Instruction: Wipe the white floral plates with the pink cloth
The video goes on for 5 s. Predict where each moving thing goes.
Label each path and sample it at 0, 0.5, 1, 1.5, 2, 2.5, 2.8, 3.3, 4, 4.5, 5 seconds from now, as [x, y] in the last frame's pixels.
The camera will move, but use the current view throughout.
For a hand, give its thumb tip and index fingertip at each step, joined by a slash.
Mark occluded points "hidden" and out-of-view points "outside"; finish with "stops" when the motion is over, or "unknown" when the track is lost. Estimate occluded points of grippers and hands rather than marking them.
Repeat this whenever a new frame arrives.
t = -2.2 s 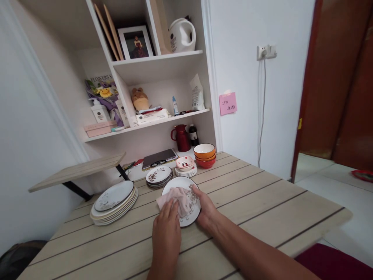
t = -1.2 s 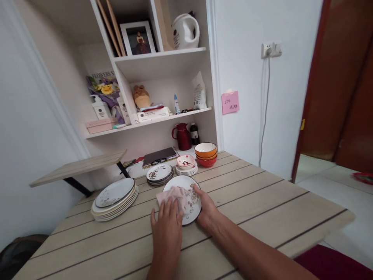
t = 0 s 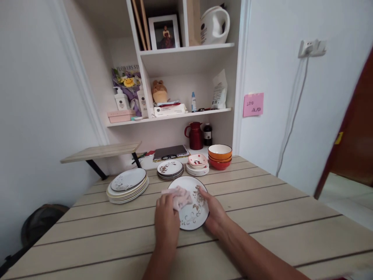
white floral plate with dark rim: [189, 203] [190, 198] [196, 188] [199, 187] [195, 190] [197, 190] [191, 196] [194, 190] [191, 203] [181, 181] [177, 206]
pink cloth: [177, 198] [162, 193] [169, 190] [158, 194] [169, 195] [169, 197] [178, 207] [195, 225] [163, 199] hidden hidden
left hand: [172, 210]/[178, 195] [159, 199]/[157, 193] [177, 196]/[170, 186] [159, 196]/[158, 192] [179, 203]/[171, 187] [172, 194]/[172, 190] [176, 196]/[171, 187] [191, 204]/[192, 201] [173, 196]/[171, 189] [168, 181]/[165, 178] [170, 188]/[169, 180]
right hand: [196, 189]/[189, 190] [198, 188]/[196, 185] [207, 181]/[202, 177] [209, 181]/[206, 177] [205, 182]/[201, 178] [205, 181]/[202, 178] [201, 184]/[199, 181] [203, 181]/[202, 179] [191, 183]/[189, 180] [189, 175]/[189, 173] [186, 189]/[183, 178]

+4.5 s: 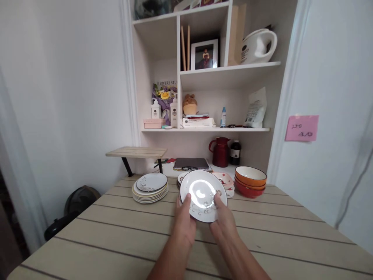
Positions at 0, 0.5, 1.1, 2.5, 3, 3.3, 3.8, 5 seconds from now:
white floral plate with dark rim: [203, 196] [198, 222] [203, 208] [207, 207] [216, 201] [211, 202] [193, 218] [197, 215]
pink cloth: hidden hidden [176, 198] [178, 189] [214, 236] [196, 246] hidden [204, 224]
left hand: [191, 193]/[187, 189] [193, 201]/[192, 193] [187, 196]/[181, 194] [188, 190]/[182, 185] [226, 235]/[218, 223] [202, 240]/[195, 234] unknown
right hand: [213, 193]/[213, 190] [210, 207]/[207, 194] [214, 200]/[219, 194] [217, 200]/[220, 194] [224, 199]/[224, 197] [217, 204]/[216, 200] [206, 211]/[197, 208] [210, 209]/[200, 207]

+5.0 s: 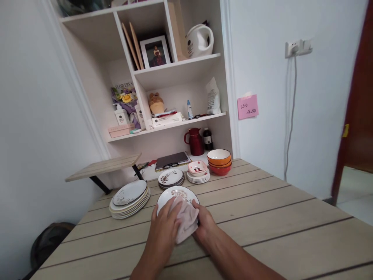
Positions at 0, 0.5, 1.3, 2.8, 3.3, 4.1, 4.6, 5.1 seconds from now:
white floral plate with dark rim: [178, 211] [176, 212] [178, 209] [187, 201] [188, 200] [189, 200] [183, 205] [177, 211]
pink cloth: [184, 218] [180, 207] [186, 204] [189, 201] [181, 200] [188, 207] [176, 200] [180, 200]
left hand: [175, 220]/[182, 205] [175, 219]/[186, 208] [185, 223]/[197, 213] [187, 219]/[198, 211] [184, 215]/[191, 201] [186, 215]/[191, 206] [178, 211]/[181, 200] [182, 213]/[186, 199]
right hand: [189, 200]/[181, 202] [187, 201]/[178, 202] [192, 192]/[179, 197] [196, 189]/[190, 190] [198, 189]/[190, 190] [198, 188]/[191, 189] [194, 191]/[185, 192] [188, 195]/[182, 196]

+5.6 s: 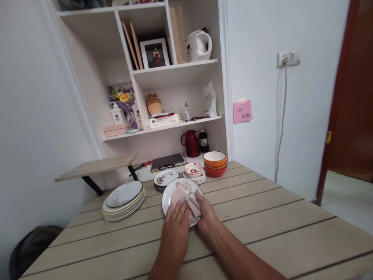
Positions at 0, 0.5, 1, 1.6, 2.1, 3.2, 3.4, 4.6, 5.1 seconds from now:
white floral plate with dark rim: [183, 203] [176, 212] [182, 203] [175, 213] [169, 219] [180, 206] [168, 219] [179, 210] [172, 217]
pink cloth: [185, 205] [173, 200] [181, 210] [171, 206] [176, 208] [179, 213] [176, 214] [173, 213] [170, 207]
left hand: [185, 220]/[190, 208] [174, 212]/[176, 198] [177, 223]/[184, 209] [174, 217]/[178, 206] [176, 219]/[180, 206] [179, 220]/[178, 218] [176, 220]/[182, 210] [177, 225]/[178, 210] [174, 222]/[178, 205]
right hand: [193, 192]/[186, 196] [186, 196]/[178, 198] [193, 190]/[183, 193] [187, 193]/[176, 198] [183, 196]/[174, 201] [192, 191]/[179, 196] [182, 197]/[171, 202] [190, 193]/[179, 197] [184, 196]/[174, 200]

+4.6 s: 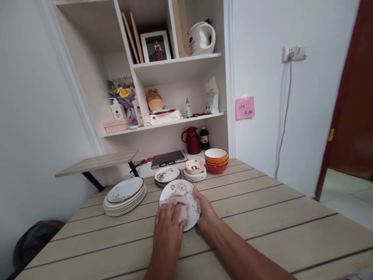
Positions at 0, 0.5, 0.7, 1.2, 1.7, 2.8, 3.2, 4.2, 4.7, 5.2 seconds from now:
white floral plate with dark rim: [180, 205] [173, 212] [179, 206] [177, 207] [182, 202] [176, 213] [184, 203] [185, 201] [175, 214] [182, 206]
pink cloth: [174, 208] [171, 203] [170, 203] [175, 204] [166, 202] [178, 205] [172, 203] [176, 202] [171, 201] [172, 202]
left hand: [178, 220]/[179, 205] [175, 216]/[179, 200] [174, 217]/[177, 201] [176, 218]/[182, 202] [170, 214]/[171, 201] [185, 220]/[187, 203] [176, 218]/[178, 201] [178, 220]/[181, 202] [171, 217]/[173, 199] [173, 219]/[176, 200]
right hand: [191, 189]/[180, 193] [185, 192]/[176, 196] [190, 190]/[180, 192] [187, 193]/[178, 195] [191, 190]/[183, 190] [185, 195]/[179, 197] [193, 190]/[185, 191] [194, 189]/[186, 189] [184, 197]/[177, 199] [190, 192]/[182, 193]

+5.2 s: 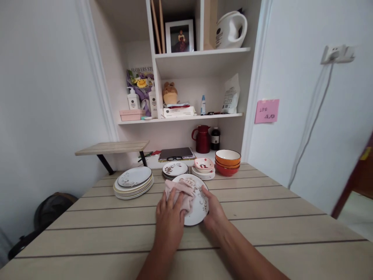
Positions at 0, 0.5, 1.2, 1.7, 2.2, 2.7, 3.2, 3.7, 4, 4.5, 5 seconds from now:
white floral plate with dark rim: [189, 200] [186, 202] [183, 204] [187, 200] [190, 196] [179, 207] [181, 206] [186, 199] [181, 205] [187, 200] [183, 203]
pink cloth: [179, 194] [180, 197] [176, 195] [177, 195] [188, 197] [176, 196] [185, 200] [183, 200] [185, 197] [184, 201] [178, 194]
left hand: [178, 211]/[183, 193] [179, 214]/[184, 196] [178, 211]/[178, 195] [180, 208]/[181, 194] [188, 212]/[195, 205] [180, 207]/[186, 195] [187, 215]/[197, 203] [186, 214]/[191, 201] [186, 216]/[195, 201] [189, 217]/[195, 204] [181, 211]/[186, 195]
right hand: [198, 187]/[190, 187] [196, 189]/[188, 189] [194, 191]/[187, 192] [198, 190]/[190, 189] [201, 186]/[190, 186] [192, 191]/[184, 193] [193, 189]/[183, 193] [199, 186]/[187, 188] [193, 188]/[183, 192] [200, 186]/[187, 188] [196, 188]/[187, 189]

